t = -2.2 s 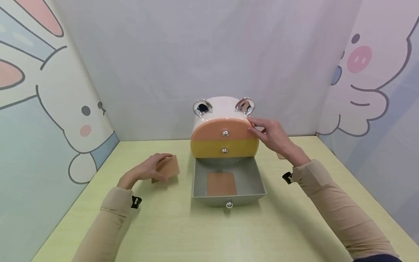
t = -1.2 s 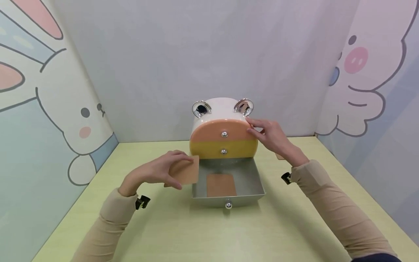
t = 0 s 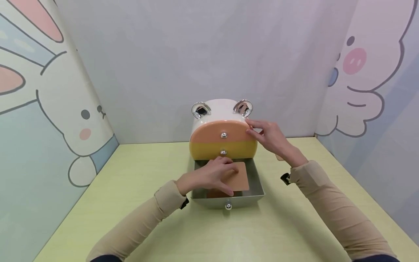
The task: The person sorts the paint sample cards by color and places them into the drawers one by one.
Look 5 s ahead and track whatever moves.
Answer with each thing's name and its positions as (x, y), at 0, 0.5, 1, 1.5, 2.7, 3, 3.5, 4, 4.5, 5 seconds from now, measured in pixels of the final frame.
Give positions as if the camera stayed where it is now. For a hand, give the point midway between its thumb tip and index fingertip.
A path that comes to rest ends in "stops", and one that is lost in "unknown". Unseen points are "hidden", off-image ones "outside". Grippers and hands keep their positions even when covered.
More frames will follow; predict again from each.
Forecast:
tan paint sample card: (234, 177) (228, 187) stops
tan paint sample card: (284, 153) (284, 153) (284, 153) (285, 153) (284, 151) (281, 147) (275, 146) (274, 157) (269, 164) (252, 168)
left hand: (237, 186) (224, 152) (196, 127) stops
right hand: (247, 126) (247, 126) (273, 125) (289, 148) (288, 152) (285, 148) (281, 148) (280, 160) (274, 166) (256, 170)

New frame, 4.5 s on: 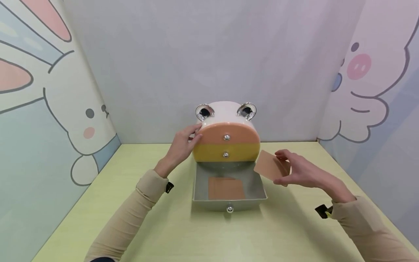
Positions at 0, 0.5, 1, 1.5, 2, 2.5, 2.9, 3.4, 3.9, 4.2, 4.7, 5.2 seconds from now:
tan paint sample card: (272, 167) (255, 170) (238, 176) (228, 188) (228, 188) (228, 188) (229, 186) (229, 184) (228, 179) (227, 177) (226, 173) hidden
gray drawer with silver knob: (228, 187) (228, 187) (228, 187) (228, 187) (228, 186) (228, 187) (229, 184) (228, 182) (228, 177) (228, 175) (227, 172) (227, 167)
right hand: (277, 169) (258, 173) (242, 179) (239, 196) (225, 218) (223, 216) (225, 214) (224, 210) (225, 204) (223, 201) (222, 196) (222, 188)

